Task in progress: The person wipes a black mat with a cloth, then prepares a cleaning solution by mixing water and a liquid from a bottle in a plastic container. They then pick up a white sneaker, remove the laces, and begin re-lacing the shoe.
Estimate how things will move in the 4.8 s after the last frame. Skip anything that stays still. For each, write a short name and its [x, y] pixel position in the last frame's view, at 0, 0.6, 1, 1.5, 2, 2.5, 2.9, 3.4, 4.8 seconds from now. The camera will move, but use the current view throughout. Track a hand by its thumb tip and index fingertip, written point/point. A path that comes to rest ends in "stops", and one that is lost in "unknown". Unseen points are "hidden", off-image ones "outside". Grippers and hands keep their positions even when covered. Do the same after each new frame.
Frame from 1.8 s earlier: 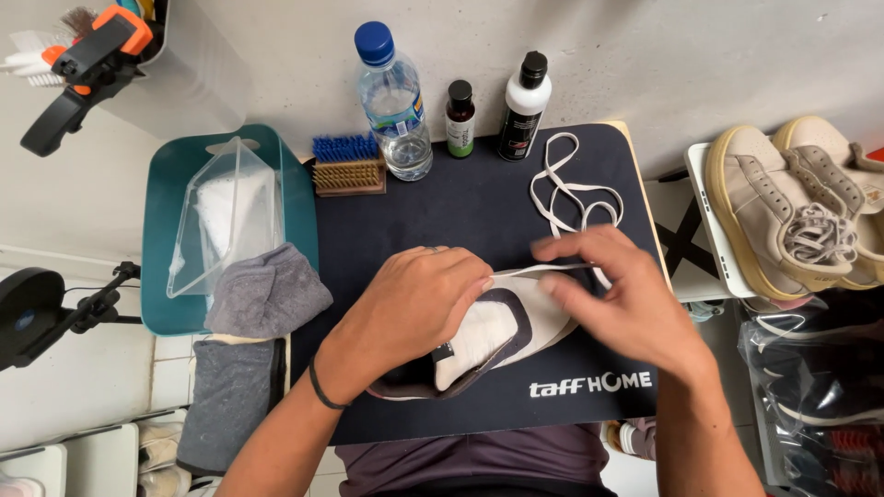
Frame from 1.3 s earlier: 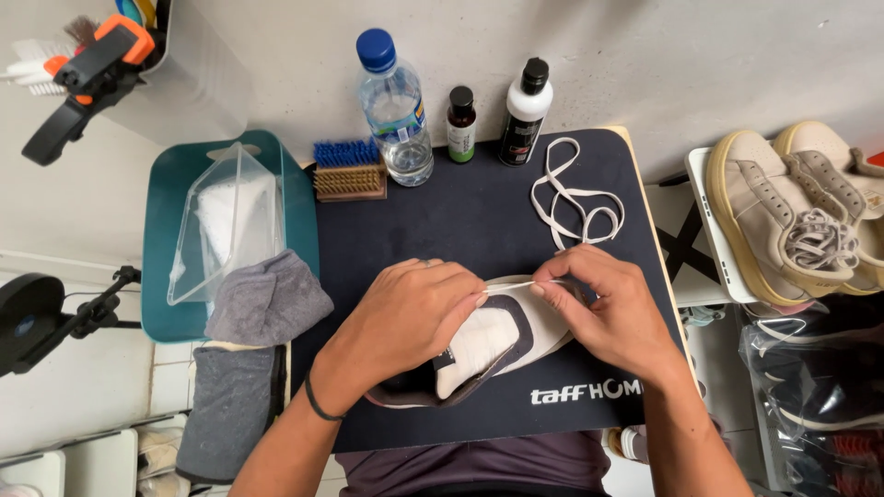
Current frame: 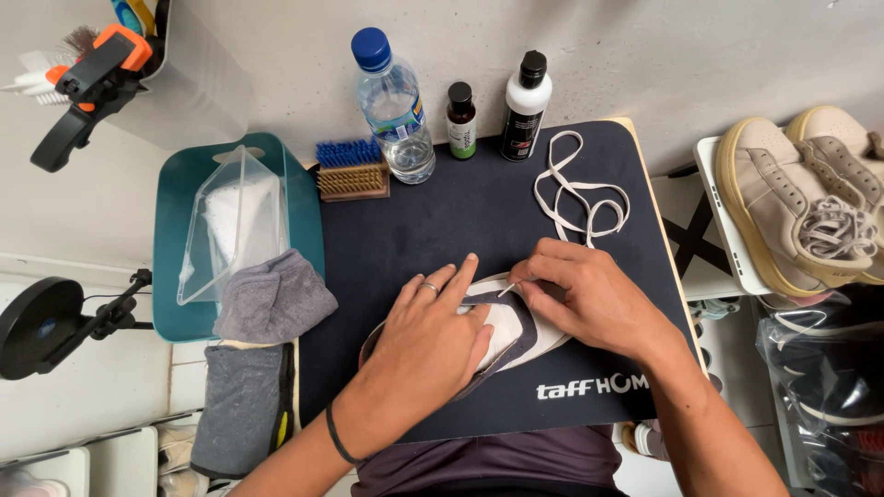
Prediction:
white and gray sneaker: [500, 329] [500, 332] [499, 337] [482, 329] [503, 309] stops
white shoelace: [573, 203] [576, 205] [575, 206] [580, 209] [568, 214] [572, 209] [579, 206] [571, 208] [543, 289]
left hand: [488, 329]/[481, 315] [495, 310]/[485, 318] [487, 312]/[481, 312] [439, 350]/[436, 369] [389, 387]/[383, 402] [487, 313]/[474, 305] [488, 296]/[481, 298] [390, 343]/[394, 348] [479, 298]/[474, 292]
right hand: [521, 287]/[508, 283] [507, 287]/[501, 292] [501, 312]/[504, 300] [506, 296]/[508, 281] [536, 274]/[542, 270] [552, 280]/[546, 278] [552, 277]/[547, 272] [550, 273]/[551, 264] [564, 316]/[560, 319]

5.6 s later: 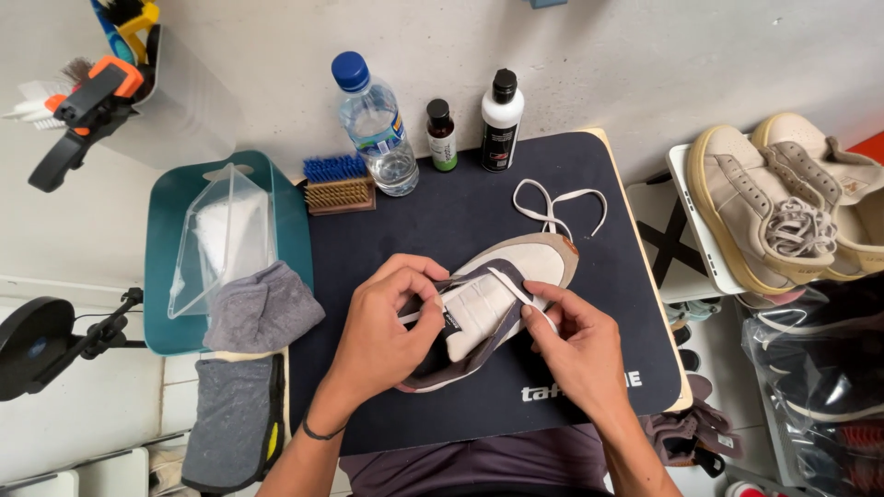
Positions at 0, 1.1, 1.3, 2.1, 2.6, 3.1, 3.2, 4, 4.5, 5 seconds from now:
white and gray sneaker: [481, 306] [474, 304] [474, 304] [474, 304] [474, 304] [471, 303] [471, 304] [467, 310] [479, 298] [468, 278]
white shoelace: [511, 287] [494, 277] [493, 276] [487, 279] [490, 276] [490, 268] [488, 270] [480, 274] [500, 287] [514, 301]
left hand: [435, 301]/[437, 311] [374, 356]/[373, 368] [357, 351]/[352, 382] [303, 400]/[314, 410] [426, 330]/[418, 315] [428, 318]/[419, 324] [423, 321]/[418, 324] [371, 329]/[380, 331] [462, 332]/[450, 319] [491, 301]/[498, 274]
right hand: [529, 310]/[524, 288] [521, 302]/[516, 279] [520, 304]/[515, 279] [519, 310]/[516, 281] [520, 305]/[514, 281] [501, 286]/[501, 268] [502, 284]/[500, 274] [512, 271]/[503, 276] [522, 319]/[525, 314] [538, 328]/[528, 325]

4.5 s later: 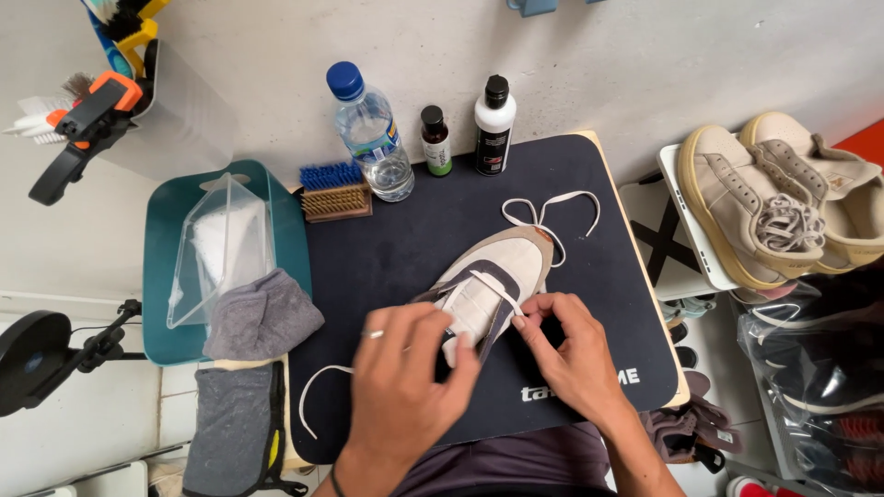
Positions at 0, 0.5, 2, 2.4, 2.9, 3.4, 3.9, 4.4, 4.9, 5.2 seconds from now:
white and gray sneaker: [477, 301] [466, 282] [444, 326] stops
white shoelace: [497, 290] [511, 304] [492, 293] [507, 282] [499, 286] [517, 286] [506, 274] [519, 300] [525, 249] [490, 277]
left hand: [460, 335]/[449, 323] [489, 305]/[495, 277] [495, 355]/[500, 344] [499, 308]/[486, 285] [484, 256]/[464, 229] [509, 266]/[481, 217] [484, 230]/[449, 189] [513, 264]/[490, 217] [523, 259]/[493, 207] [462, 200]/[425, 145]
right hand: [520, 321]/[522, 317] [535, 330]/[526, 328] [500, 321]/[515, 336] [512, 282]/[504, 290] [493, 282]/[489, 295] [502, 257]/[500, 279] [503, 286]/[496, 300] [502, 271]/[500, 297] [505, 282]/[495, 312] [499, 307]/[486, 338]

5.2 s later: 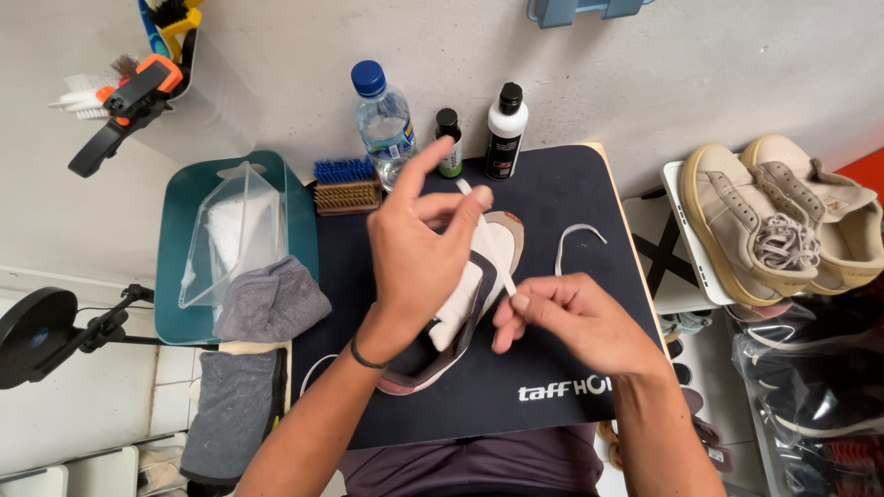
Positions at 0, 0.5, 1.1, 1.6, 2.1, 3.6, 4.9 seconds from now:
white shoelace: [503, 269] [527, 265] [518, 270] [523, 261] [543, 272] [513, 269] [524, 265]
left hand: [481, 194]/[449, 141] [516, 244]/[473, 165] [513, 219]/[501, 173] [496, 186]/[472, 141] [530, 245]/[534, 190] [477, 275]/[479, 282] [470, 290]/[470, 286]
right hand: [509, 299]/[496, 329] [528, 269]/[503, 301] [521, 291]/[499, 320] [547, 319]/[523, 338] [565, 258]/[538, 254] [547, 242]/[545, 239] [510, 274]/[512, 272]

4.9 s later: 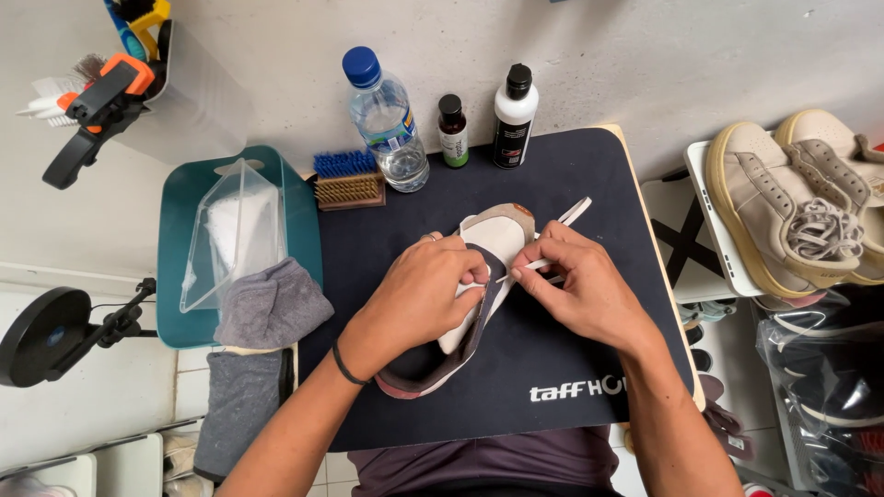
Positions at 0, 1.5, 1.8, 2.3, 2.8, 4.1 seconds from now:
white and gray sneaker: [466, 306] [467, 296] [454, 294] [443, 327] [431, 336] [435, 328]
white shoelace: [532, 265] [518, 278] [489, 283] [487, 245] [474, 253] [468, 254]
left hand: [474, 292]/[474, 288] [457, 309]/[443, 308] [390, 358]/[377, 371] [346, 418]/[342, 426] [320, 419]/[326, 423] [419, 363]/[412, 359]
right hand: [516, 276]/[518, 273] [508, 288]/[489, 265] [526, 282]/[507, 263] [555, 274]/[542, 257] [537, 271]/[527, 278] [489, 330]/[489, 326]

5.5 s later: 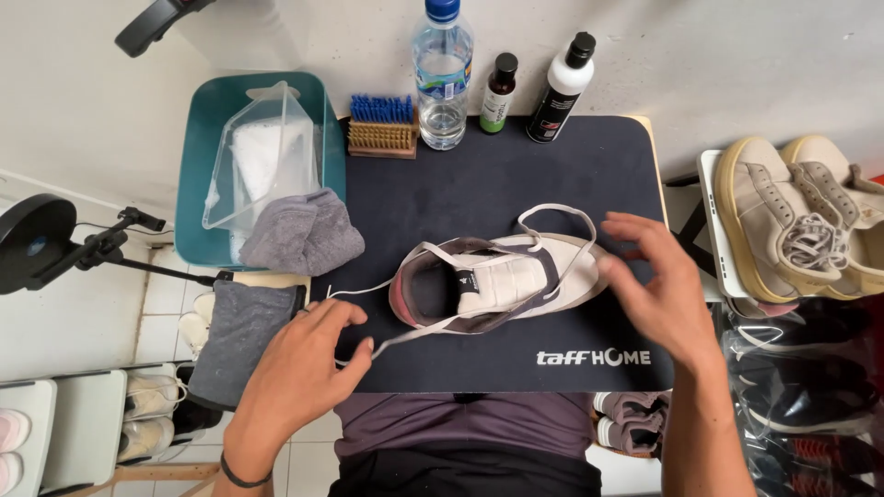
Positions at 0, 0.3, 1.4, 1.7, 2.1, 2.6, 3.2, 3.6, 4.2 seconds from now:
white shoelace: [532, 221] [537, 216] [541, 246] [543, 244] [537, 245] [578, 238] [510, 305] [497, 314] [499, 311]
left hand: [366, 343]/[361, 327] [445, 286]/[445, 277] [363, 246]/[368, 255] [411, 246]/[411, 248] [477, 311]/[466, 305] [466, 310]/[461, 313] [380, 295]/[378, 336] [426, 316]/[390, 341] [434, 286]/[435, 250]
right hand: [601, 260]/[603, 229] [584, 224]/[580, 222] [611, 230]/[618, 210] [594, 239]/[589, 223] [615, 245]/[605, 232] [606, 247]/[594, 231] [585, 253]/[577, 237] [597, 251]/[576, 241] [593, 227]/[592, 216]

